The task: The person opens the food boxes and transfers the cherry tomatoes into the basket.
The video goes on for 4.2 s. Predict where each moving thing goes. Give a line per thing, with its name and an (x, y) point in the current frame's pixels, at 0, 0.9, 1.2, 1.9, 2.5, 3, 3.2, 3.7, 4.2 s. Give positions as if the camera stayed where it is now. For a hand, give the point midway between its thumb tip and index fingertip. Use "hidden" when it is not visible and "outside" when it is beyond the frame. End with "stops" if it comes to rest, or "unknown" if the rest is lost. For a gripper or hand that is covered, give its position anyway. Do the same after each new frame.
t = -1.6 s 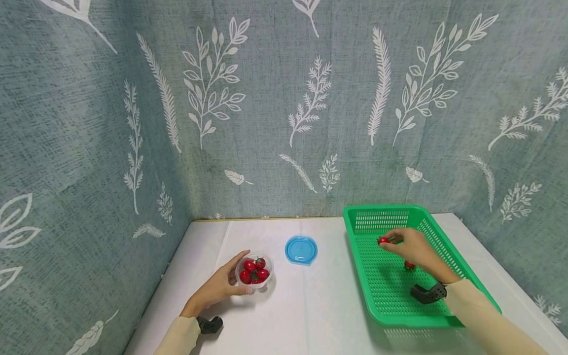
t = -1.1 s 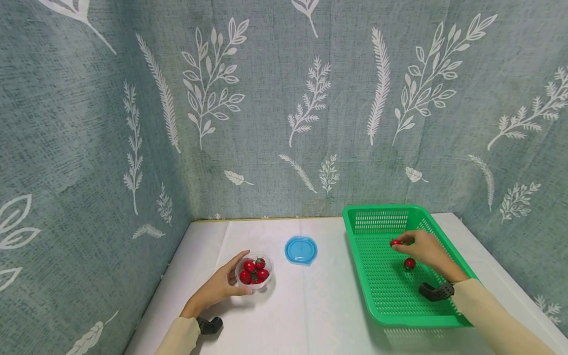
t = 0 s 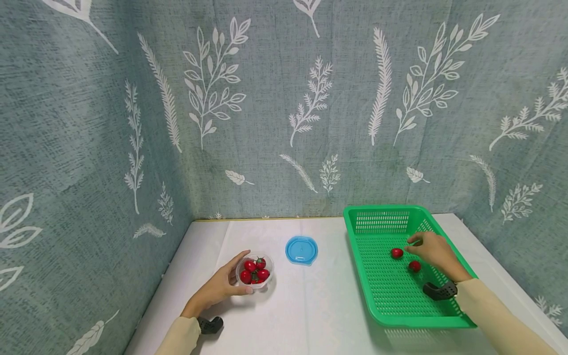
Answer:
right hand: (398, 245) (358, 237) (344, 237) (313, 242) (283, 251) (261, 262) (257, 265) (250, 270) (248, 270)

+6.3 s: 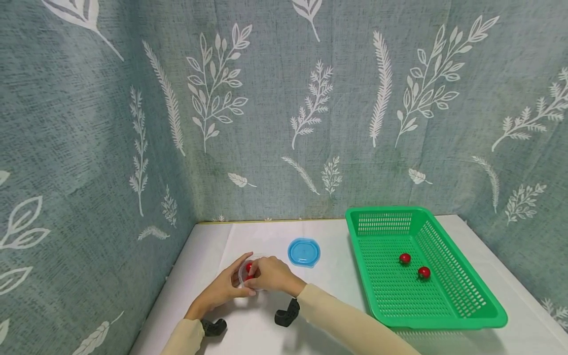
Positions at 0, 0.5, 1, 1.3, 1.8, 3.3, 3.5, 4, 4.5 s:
red cherry tomato: (250, 274) (252, 275) (259, 271) (266, 265) (279, 259) (336, 244) (346, 245) (366, 245) (380, 250)
right hand: (242, 281) (242, 281) (249, 273) (257, 266) (269, 260) (326, 246) (336, 245) (355, 245) (369, 251)

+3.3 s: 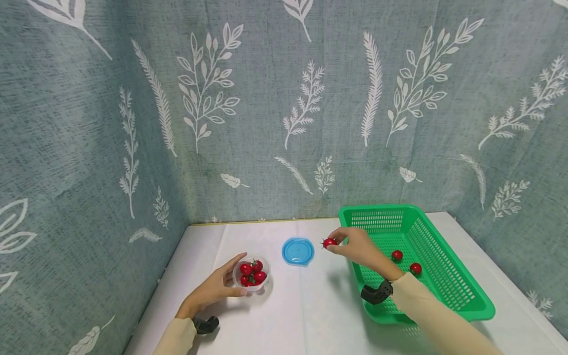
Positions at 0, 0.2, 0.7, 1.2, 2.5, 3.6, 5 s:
red cherry tomato: (329, 243) (340, 243) (359, 243) (372, 248) (368, 259) stops
right hand: (320, 245) (329, 244) (348, 243) (362, 249) (381, 257) (340, 240) (272, 254)

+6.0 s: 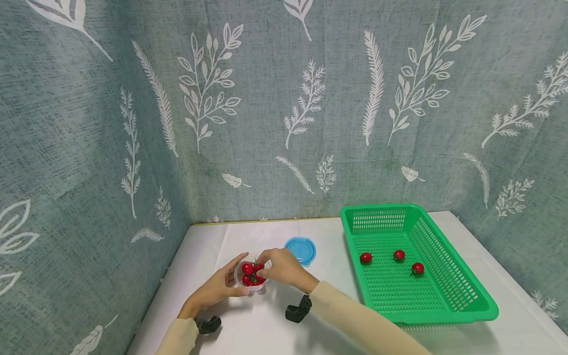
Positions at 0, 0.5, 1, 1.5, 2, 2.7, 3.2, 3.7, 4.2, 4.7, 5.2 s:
red cherry tomato: (258, 266) (259, 267) (258, 267) (258, 268) (253, 271) hidden hidden (250, 278) (251, 277) (258, 271) (268, 262)
right hand: (250, 269) (248, 270) (248, 270) (249, 270) (246, 272) (239, 281) (239, 282) (240, 282) (242, 281) (250, 273) (259, 264)

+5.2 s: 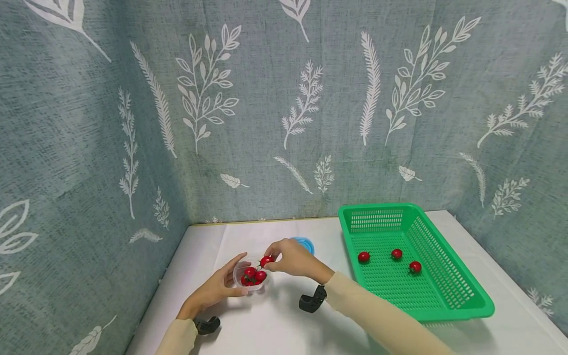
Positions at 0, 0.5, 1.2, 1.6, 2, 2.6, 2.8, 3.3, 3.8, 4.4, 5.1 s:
red cherry tomato: (266, 261) (282, 256) (312, 247) (329, 243) (346, 242) (364, 243) (371, 245) (385, 252) (389, 263) (391, 269) (391, 269)
right hand: (258, 264) (273, 258) (302, 249) (320, 245) (334, 242) (354, 244) (361, 246) (374, 253) (381, 256) (361, 244) (326, 242)

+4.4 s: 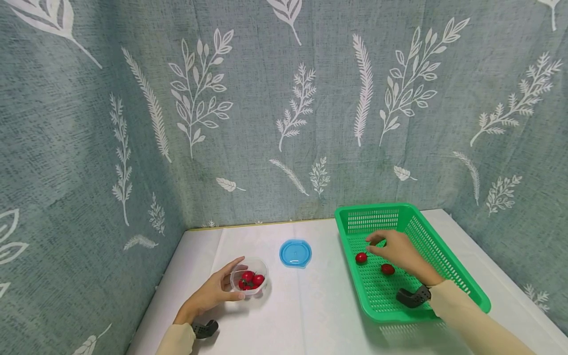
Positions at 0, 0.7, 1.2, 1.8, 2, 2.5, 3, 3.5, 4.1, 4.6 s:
right hand: (357, 245) (322, 244) (297, 248) (270, 259) (264, 262) (250, 273) (245, 278) (243, 280) (239, 278) (236, 284)

